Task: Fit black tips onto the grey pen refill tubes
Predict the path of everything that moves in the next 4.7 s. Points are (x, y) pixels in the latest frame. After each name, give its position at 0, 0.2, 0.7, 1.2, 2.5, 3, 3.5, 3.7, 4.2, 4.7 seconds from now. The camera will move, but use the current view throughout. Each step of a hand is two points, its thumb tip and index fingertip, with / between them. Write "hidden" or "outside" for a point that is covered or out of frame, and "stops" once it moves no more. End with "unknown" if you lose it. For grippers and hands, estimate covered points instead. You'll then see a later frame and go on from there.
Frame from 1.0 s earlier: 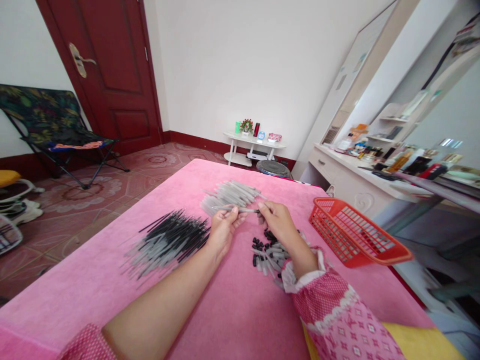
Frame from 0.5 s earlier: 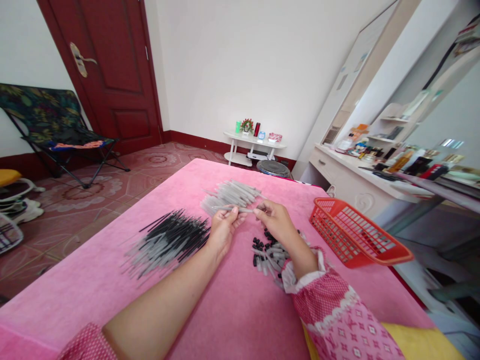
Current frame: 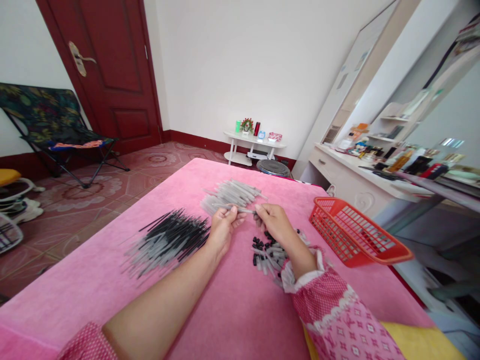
translucent grey pen barrel: (241, 210) (233, 212) (238, 211) (254, 211) (253, 214) (236, 214) stops
small black pen tip: (254, 212) (241, 222) hidden hidden (235, 222) (236, 231) stops
left hand: (239, 207)/(236, 207) (232, 203)/(235, 201) (243, 207)/(243, 219) (249, 212)/(243, 226) (251, 217)/(252, 226) (237, 209)/(242, 210) (236, 209)/(242, 209) (236, 209)/(240, 209) (237, 209)/(240, 209) (242, 210)/(244, 212)
right hand: (255, 205)/(256, 219) (251, 225)/(251, 229) (258, 226)/(259, 225) (270, 205)/(269, 201) (269, 207)/(269, 206) (263, 227)/(258, 225) (261, 228)/(256, 227) (263, 229)/(260, 228) (260, 246)/(258, 246) (260, 254)/(259, 247)

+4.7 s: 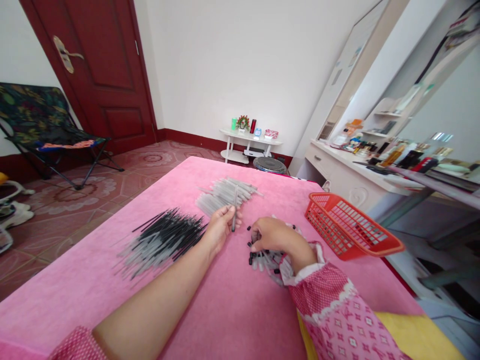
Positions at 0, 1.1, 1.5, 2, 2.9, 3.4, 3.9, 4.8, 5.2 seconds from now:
translucent grey pen barrel: (235, 213) (246, 206) (253, 210) (253, 214) (253, 211) (307, 177) (341, 211) hidden hidden
translucent grey pen barrel: hidden hidden hidden hidden hidden hidden hidden (225, 206) (237, 206)
clear pen cap: (253, 243) (267, 205) (273, 200) (265, 206) (264, 198) hidden hidden hidden hidden
left hand: (238, 207)/(239, 209) (244, 210)/(243, 217) (249, 215)/(250, 218) (249, 215)/(245, 230) (251, 214)/(257, 223) (254, 222)/(258, 227) (255, 223)/(259, 227) (224, 202)/(229, 213) (236, 203)/(241, 216)
right hand: (256, 250)/(255, 244) (265, 208)/(264, 208) (273, 202)/(267, 198) (264, 209)/(260, 210) (256, 201)/(258, 206) (308, 175)/(310, 173) (342, 214)/(342, 215) (238, 223)/(233, 221) (245, 211)/(239, 209)

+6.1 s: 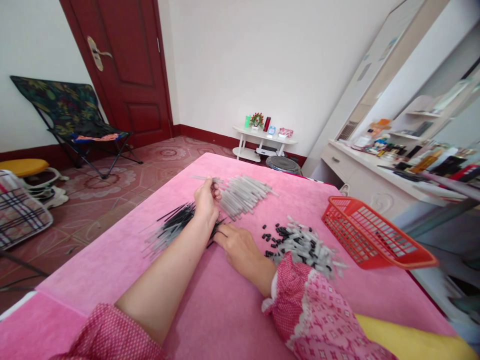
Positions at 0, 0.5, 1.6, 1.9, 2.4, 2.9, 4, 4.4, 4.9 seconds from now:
translucent grey pen barrel: (209, 180) (210, 180) (249, 200) (252, 201) (251, 200) (249, 201) (252, 204) stops
thin black ink refill: hidden (217, 230) (273, 194) (266, 197) hidden hidden hidden hidden hidden
small black pen tip: hidden hidden hidden hidden (261, 224) (270, 202) (265, 204) stops
left hand: (212, 172)/(217, 181) (213, 173)/(217, 182) (250, 199)/(251, 199) (252, 200)/(252, 200) (249, 199)/(252, 202) (248, 200)/(252, 202) (252, 201)/(254, 204) stops
right hand: (220, 241)/(214, 243) (217, 241)/(210, 239) (288, 190)/(287, 191) (274, 197)/(272, 194) (271, 226)/(260, 223) (270, 205)/(269, 202) stops

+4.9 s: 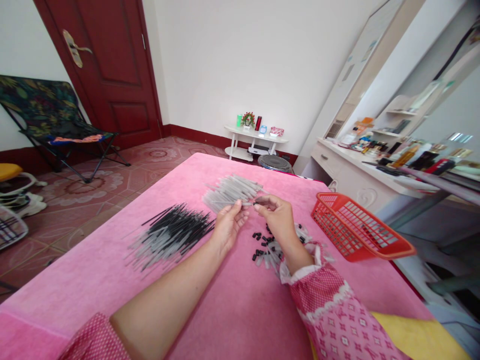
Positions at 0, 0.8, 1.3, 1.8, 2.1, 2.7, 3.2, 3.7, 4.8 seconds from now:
translucent grey pen barrel: (241, 204) (245, 206) (245, 206) (246, 208) (245, 207) (245, 207) (231, 207) (239, 204) (262, 210)
small black pen tip: (254, 203) (255, 204) (255, 206) (256, 209) (254, 207) (252, 208) (230, 220) hidden hidden
clear pen cap: hidden hidden hidden hidden hidden hidden (254, 252) (262, 219) (277, 201)
left hand: (242, 201)/(244, 204) (246, 204)/(247, 203) (244, 203)/(246, 205) (245, 203)/(246, 206) (246, 203)/(247, 206) (247, 204)/(248, 206) (237, 205)/(237, 198) (243, 205)/(246, 203) (260, 215)/(262, 219)
right hand: (256, 206)/(255, 202) (256, 203)/(256, 208) (254, 204)/(253, 215) (256, 204)/(256, 214) (254, 205)/(255, 215) (253, 208)/(255, 217) (265, 260)/(255, 260) (260, 222)/(259, 222) (276, 200)/(276, 197)

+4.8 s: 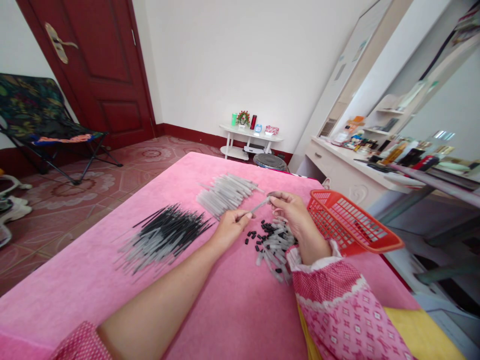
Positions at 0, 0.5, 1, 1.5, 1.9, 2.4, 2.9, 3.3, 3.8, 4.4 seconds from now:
translucent grey pen barrel: (257, 208) (258, 208) (255, 208) (255, 207) (253, 205) (249, 213) (370, 205) hidden hidden hidden
translucent grey pen barrel: hidden hidden hidden hidden hidden hidden hidden hidden (219, 201) (241, 199)
left hand: (254, 214)/(257, 218) (253, 212)/(257, 221) (248, 216)/(251, 212) (243, 204)/(247, 201) (215, 192)/(235, 195) (215, 193)/(235, 196) (223, 195)/(243, 200) (222, 197)/(241, 207) (209, 192)/(225, 204) (236, 196)/(243, 208)
right hand: (270, 198)/(269, 195) (269, 199)/(271, 199) (265, 202)/(270, 204) (267, 200)/(271, 201) (272, 197)/(276, 199) (263, 205)/(269, 205) (380, 202)/(385, 206) (301, 203)/(301, 203) (229, 215)/(229, 211) (252, 199)/(252, 201)

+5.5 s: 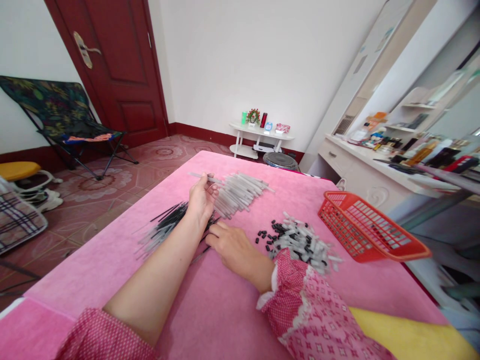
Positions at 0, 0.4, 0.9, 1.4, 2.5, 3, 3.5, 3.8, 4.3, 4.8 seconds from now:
translucent grey pen barrel: (205, 178) (207, 180) (207, 180) (231, 191) (224, 185) (226, 187) (228, 191) (240, 200) (245, 202) (245, 202)
thin black ink refill: (205, 249) (203, 253) (243, 199) (263, 188) hidden hidden hidden hidden hidden hidden
small black pen tip: (236, 237) (236, 237) (236, 237) (236, 237) (236, 237) (236, 237) (244, 221) (262, 202) stops
left hand: (205, 170)/(213, 175) (207, 172)/(214, 177) (205, 176)/(211, 177) (232, 189)/(235, 189) (222, 182)/(225, 182) (225, 185)/(228, 186) (230, 187)/(232, 189) (242, 197)/(243, 198) stops
right hand: (214, 244)/(207, 246) (208, 250)/(209, 251) (247, 211)/(242, 203) (278, 188)/(279, 185) (231, 252)/(218, 251) (252, 227)/(243, 227) (244, 225)/(244, 225) (261, 203)/(259, 203) stops

